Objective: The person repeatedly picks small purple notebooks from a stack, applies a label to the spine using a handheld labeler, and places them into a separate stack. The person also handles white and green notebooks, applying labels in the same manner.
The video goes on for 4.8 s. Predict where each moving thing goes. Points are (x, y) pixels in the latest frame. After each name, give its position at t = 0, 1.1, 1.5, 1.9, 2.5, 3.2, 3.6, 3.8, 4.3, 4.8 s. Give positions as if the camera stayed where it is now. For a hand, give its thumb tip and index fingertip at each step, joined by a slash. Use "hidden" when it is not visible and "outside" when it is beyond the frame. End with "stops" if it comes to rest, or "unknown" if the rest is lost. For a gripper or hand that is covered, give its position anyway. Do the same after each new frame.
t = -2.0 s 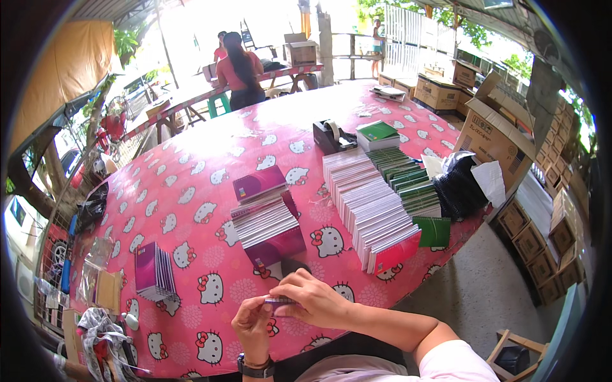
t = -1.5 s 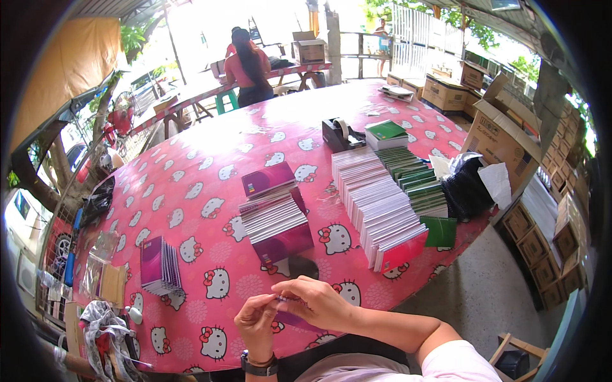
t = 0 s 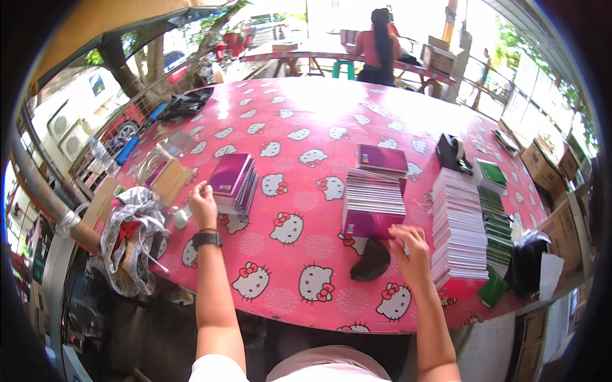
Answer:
purple notebook: (373, 225) (320, 288) (312, 286) (319, 281) (322, 285) (326, 280) (327, 279) (329, 275) (331, 272) (333, 272)
black spiral binding coil: hidden hidden hidden hidden hidden hidden (485, 352) (463, 355) (384, 285) (382, 289)
left hand: (208, 185)/(204, 182) (330, 294)/(332, 275) (329, 293)/(346, 286) (337, 291)/(353, 286) (343, 297)/(358, 289) (352, 287)/(363, 280) (349, 286)/(354, 277) (348, 282)/(354, 275) (359, 284)/(363, 276) (359, 286)/(361, 276)
right hand: (390, 243)/(392, 230) (338, 298)/(340, 288) (517, 241)/(515, 240) (505, 258)/(511, 257) (519, 254)/(521, 249) (390, 272)/(385, 259) (502, 331)/(501, 330) (490, 336)/(486, 336) (377, 286)/(378, 275) (371, 291)/(372, 271)

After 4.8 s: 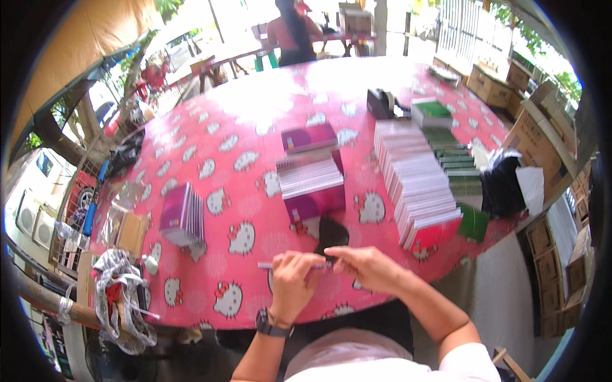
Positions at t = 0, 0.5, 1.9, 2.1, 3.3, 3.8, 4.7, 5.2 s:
purple notebook: (295, 265) (295, 269) (283, 271) (286, 266) (313, 265) (306, 272) (310, 294) (208, 223)
black curved rubber pad: (333, 234) (329, 242) (321, 266) (321, 257) (334, 234) stops
black spiral binding coil: (348, 266) (355, 272) (335, 282) (342, 268) (320, 259) (315, 265) hidden hidden
left hand: (323, 271)/(321, 261) (331, 277)/(326, 266) (293, 274)/(267, 248) (289, 270)/(278, 256) (296, 263)/(295, 250) (298, 271)/(297, 263) (298, 277)/(293, 273) (175, 236)/(175, 225)
right hand: (337, 272)/(329, 252) (337, 263)/(328, 231) (326, 270)/(320, 256) (324, 265)/(318, 252) (314, 264)/(312, 244) (300, 275)/(306, 259) (299, 277)/(305, 268) (320, 256)/(333, 203)

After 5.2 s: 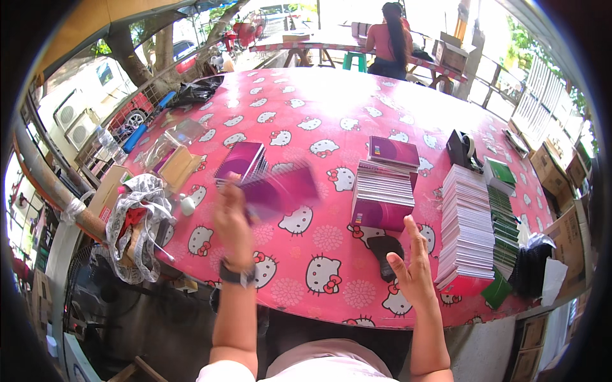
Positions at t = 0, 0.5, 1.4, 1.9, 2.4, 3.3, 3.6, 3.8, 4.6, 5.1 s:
purple notebook: (277, 189) (250, 158) (244, 159) stops
purple notebook: (381, 215) (381, 215) (382, 207) (342, 268) (355, 270) (348, 266) (351, 266) (350, 267) (348, 271) (346, 275)
black curved rubber pad: (384, 253) (416, 254) (411, 257) (411, 257) (411, 257) (411, 257) (411, 257) (411, 257) (411, 257) (400, 260)
black spiral binding coil: hidden hidden hidden hidden hidden hidden (401, 278) (401, 276) (394, 282) (398, 300)
left hand: (240, 188)/(242, 177) (248, 127)/(251, 130) (301, 185)/(285, 144) (325, 266)/(323, 254) (350, 269)/(358, 264) (359, 273)/(363, 265) (362, 274)/(365, 266) (361, 275)/(364, 268) (366, 281)/(371, 270) (373, 293)/(371, 285)
right hand: (375, 265)/(403, 222) (405, 268)/(413, 250) (395, 199)/(397, 195) (360, 260)/(361, 255) (520, 247)/(522, 245) (454, 270)/(445, 252) (393, 280)/(392, 269) (394, 278)/(390, 269) (380, 285)/(381, 260) (383, 282)/(395, 248)

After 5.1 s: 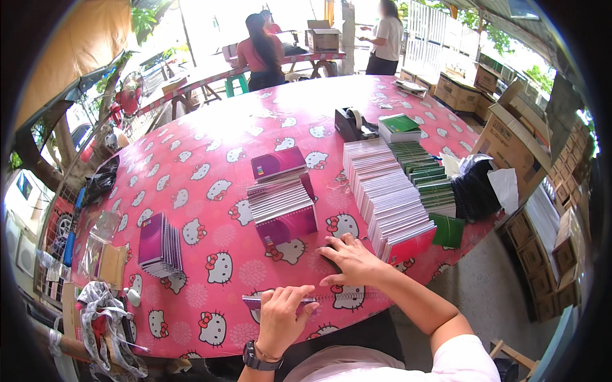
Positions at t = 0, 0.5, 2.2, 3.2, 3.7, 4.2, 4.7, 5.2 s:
purple notebook: (279, 300) (282, 309) (279, 307) (284, 304) (301, 299) (294, 304) (295, 307) (293, 309)
black curved rubber pad: (332, 258) (331, 274) (316, 299) (296, 288) (326, 251) stops
black spiral binding coil: (344, 297) (338, 306) (329, 312) (315, 310) (307, 291) (299, 293) hidden hidden
left hand: (316, 303)/(310, 297) (303, 316)/(295, 308) (287, 311)/(280, 300) (271, 304)/(264, 284) (287, 298)/(283, 286) (283, 299)/(278, 290) (288, 302)/(268, 302) (287, 297)/(273, 291)
right hand: (327, 285)/(321, 249) (334, 299)/(317, 269) (321, 306)/(308, 296) (300, 297)/(295, 280) (299, 300)/(292, 282) (291, 298)/(286, 283) (286, 307)/(293, 289) (285, 298)/(287, 289)

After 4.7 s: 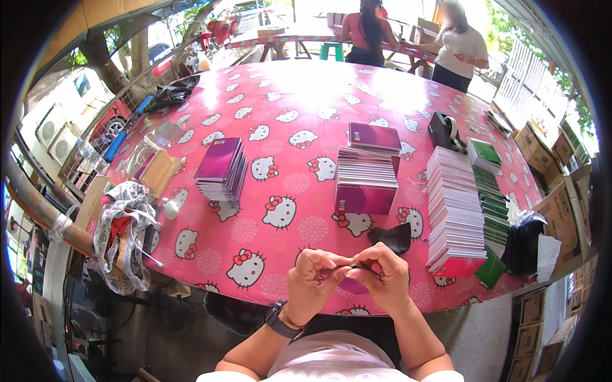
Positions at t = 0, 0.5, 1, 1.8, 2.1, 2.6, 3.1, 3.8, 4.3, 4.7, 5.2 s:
purple notebook: (352, 278) (347, 279) (341, 283) (213, 154) (219, 154) stops
purple notebook: (365, 200) (365, 200) (365, 200) (365, 200) (360, 200) (331, 234) (338, 258) (340, 258) stops
left hand: (345, 270)/(327, 263) (344, 265)/(335, 254) (341, 266)/(332, 253) (196, 170)/(192, 166) (205, 170)/(194, 162) (318, 237)/(309, 217) (324, 262)/(330, 246) (330, 259)/(334, 255) (338, 262)/(341, 255) stops
right hand: (344, 274)/(358, 258) (346, 265)/(351, 257) (340, 265)/(345, 257) (396, 243)/(397, 236) (376, 198)/(379, 187) (352, 233)/(357, 225) (347, 250)/(349, 244) (498, 247)/(502, 246) (519, 241)/(523, 235) (509, 239)/(510, 236) (497, 279)/(500, 280)

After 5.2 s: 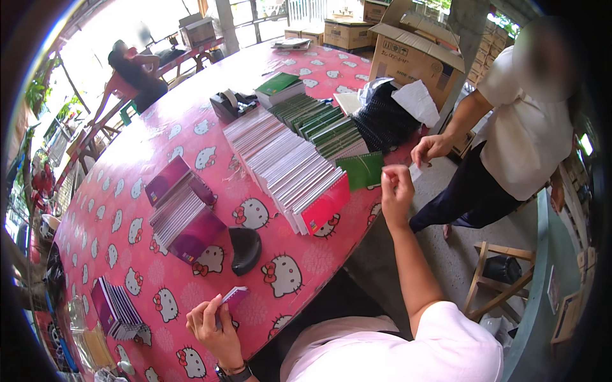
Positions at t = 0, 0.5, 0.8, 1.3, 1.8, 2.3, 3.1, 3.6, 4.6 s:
white paper slip: (415, 171) (392, 187) (381, 191) (331, 196) (322, 196) (322, 196) (323, 195) (324, 196) (330, 196)
left hand: (225, 305)/(219, 298) (226, 305)/(219, 298) (224, 303)/(218, 296) (218, 297)/(212, 290) (217, 296)/(212, 290) (218, 297)/(212, 291) (218, 297)/(211, 290) (218, 298)/(212, 290) (212, 290)/(208, 282)
right hand: (382, 171)/(386, 169) (394, 186)/(394, 186) (371, 198)/(373, 188) (322, 209)/(328, 197) (315, 207)/(321, 196) (315, 208)/(322, 195) (316, 206)/(322, 196) stops

